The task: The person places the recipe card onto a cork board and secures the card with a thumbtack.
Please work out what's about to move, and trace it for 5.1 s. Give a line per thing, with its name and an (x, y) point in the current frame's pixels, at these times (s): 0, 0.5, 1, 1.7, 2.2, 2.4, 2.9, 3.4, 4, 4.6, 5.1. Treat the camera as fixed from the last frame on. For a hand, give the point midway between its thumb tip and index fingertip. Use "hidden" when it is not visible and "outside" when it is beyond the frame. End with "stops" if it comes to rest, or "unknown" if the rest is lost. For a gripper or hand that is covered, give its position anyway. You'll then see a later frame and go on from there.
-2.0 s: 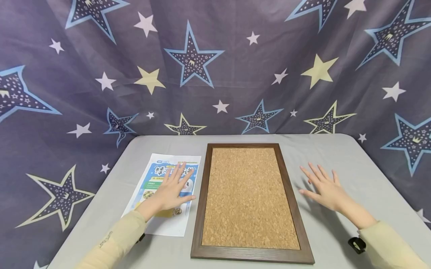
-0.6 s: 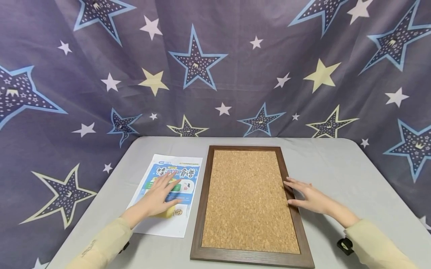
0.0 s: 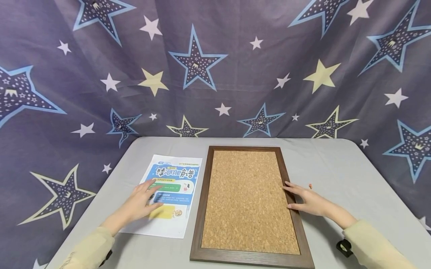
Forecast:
colorful printed recipe card: (164, 194) (164, 194) (164, 194) (164, 193) (164, 193) (163, 193) (163, 193) (163, 194) (161, 194) (163, 184) (184, 181)
left hand: (159, 194) (145, 190) (142, 192) (141, 192) (140, 192) (139, 192) (137, 193) (136, 193) (133, 192) (136, 186) (154, 185)

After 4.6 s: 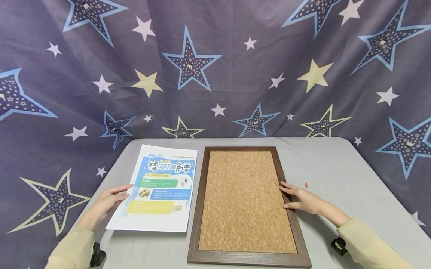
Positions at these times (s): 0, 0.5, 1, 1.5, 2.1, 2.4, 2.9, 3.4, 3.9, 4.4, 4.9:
colorful printed recipe card: (158, 186) (180, 183) (201, 182) (220, 181) (236, 184) (241, 186) (245, 190) (245, 193) stops
left hand: (131, 189) (150, 187) (169, 185) (187, 185) (202, 186) (207, 188) (211, 190) (211, 193) stops

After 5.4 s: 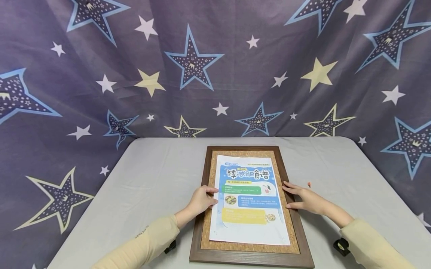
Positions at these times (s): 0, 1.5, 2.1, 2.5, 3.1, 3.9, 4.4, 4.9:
small orange-red thumbtack: (309, 185) (309, 185) (308, 184) (308, 184) (307, 184) (307, 186) (304, 186) (293, 179)
right hand: (280, 196) (302, 181) (303, 184) (303, 184) (302, 186) (302, 187) (300, 184) (289, 177)

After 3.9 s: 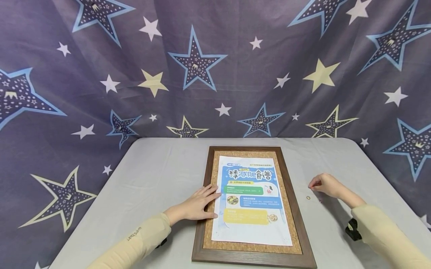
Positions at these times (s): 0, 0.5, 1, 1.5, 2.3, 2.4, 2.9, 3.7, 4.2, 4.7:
small orange-red thumbtack: (309, 187) (306, 186) (295, 179) (276, 171) (246, 164) (243, 163) (232, 163) (223, 163) stops
right hand: (305, 188) (302, 185) (292, 178) (273, 170) (242, 163) (239, 162) (227, 162) (219, 162) stops

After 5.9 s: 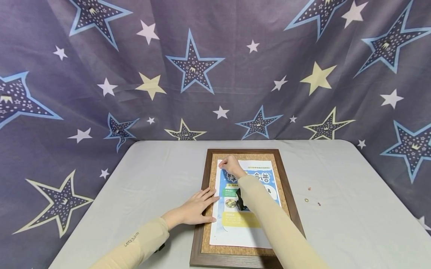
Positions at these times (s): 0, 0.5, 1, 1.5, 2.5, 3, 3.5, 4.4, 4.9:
right hand: (215, 166) (216, 165) (216, 165) (216, 165) (216, 165) (222, 167) (230, 168) (262, 167) (277, 170)

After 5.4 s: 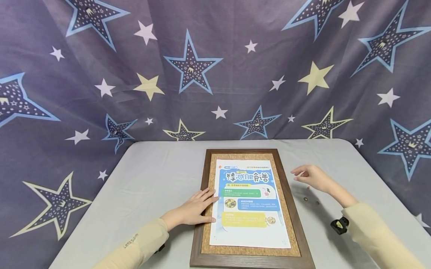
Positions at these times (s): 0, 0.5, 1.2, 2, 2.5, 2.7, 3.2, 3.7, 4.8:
small orange-red thumbtack: (308, 188) (308, 188) (308, 188) (307, 186) (307, 187) (307, 187) (308, 189) (302, 184) (285, 171)
right hand: (288, 174) (296, 179) (301, 184) (301, 186) (302, 187) (303, 188) (303, 188) (300, 183) (280, 170)

